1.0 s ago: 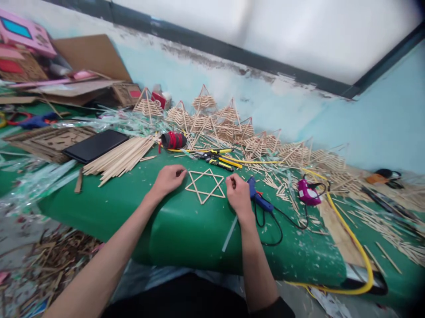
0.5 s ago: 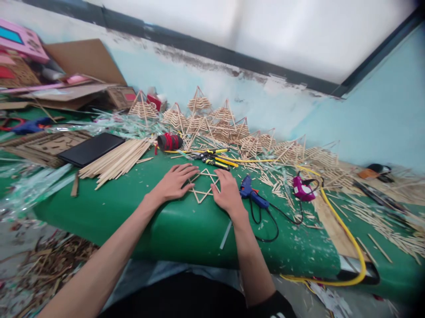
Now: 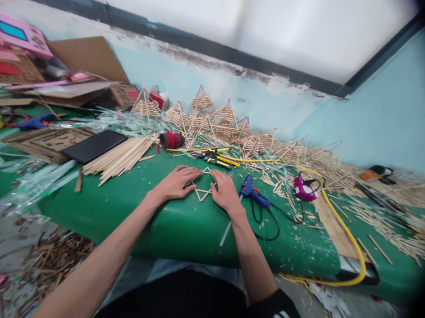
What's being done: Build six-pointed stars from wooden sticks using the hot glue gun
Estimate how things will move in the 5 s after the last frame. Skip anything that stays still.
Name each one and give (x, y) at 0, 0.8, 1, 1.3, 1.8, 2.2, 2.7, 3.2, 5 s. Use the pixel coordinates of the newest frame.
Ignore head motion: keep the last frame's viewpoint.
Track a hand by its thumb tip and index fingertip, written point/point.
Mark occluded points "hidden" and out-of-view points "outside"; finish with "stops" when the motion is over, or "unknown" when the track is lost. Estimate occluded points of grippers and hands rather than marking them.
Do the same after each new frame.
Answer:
left hand: (197, 186)/(203, 175) (198, 187)/(203, 175) (198, 187)/(203, 175) (198, 188)/(203, 177) (199, 188)/(204, 175) (191, 172)/(194, 163) (188, 169)/(186, 163) (185, 169)/(184, 163) unknown
right hand: (207, 183)/(208, 172) (206, 184)/(208, 175) (206, 184)/(208, 175) (205, 185)/(208, 176) (204, 186)/(205, 175) (210, 179)/(214, 171) (218, 174)/(222, 169) (219, 174)/(222, 170) (205, 167)/(209, 162)

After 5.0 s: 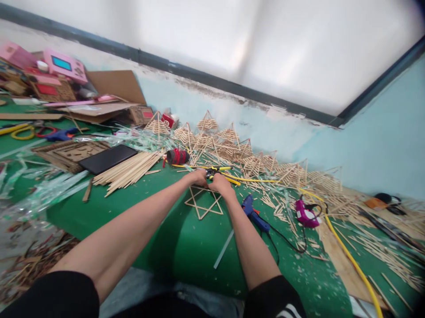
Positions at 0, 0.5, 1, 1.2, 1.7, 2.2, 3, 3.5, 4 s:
flat six-pointed wooden stick star: (204, 201) (204, 201) (204, 200) (205, 201) (206, 200) (204, 194) (198, 187) (197, 190) (198, 193)
right hand: (207, 184)/(211, 179) (206, 185)/(210, 180) (205, 183)/(209, 179) (204, 184)/(208, 180) (205, 182)/(208, 178) (208, 174)/(210, 170) (217, 192)/(219, 189) (216, 195)/(214, 195) (214, 196)/(216, 198)

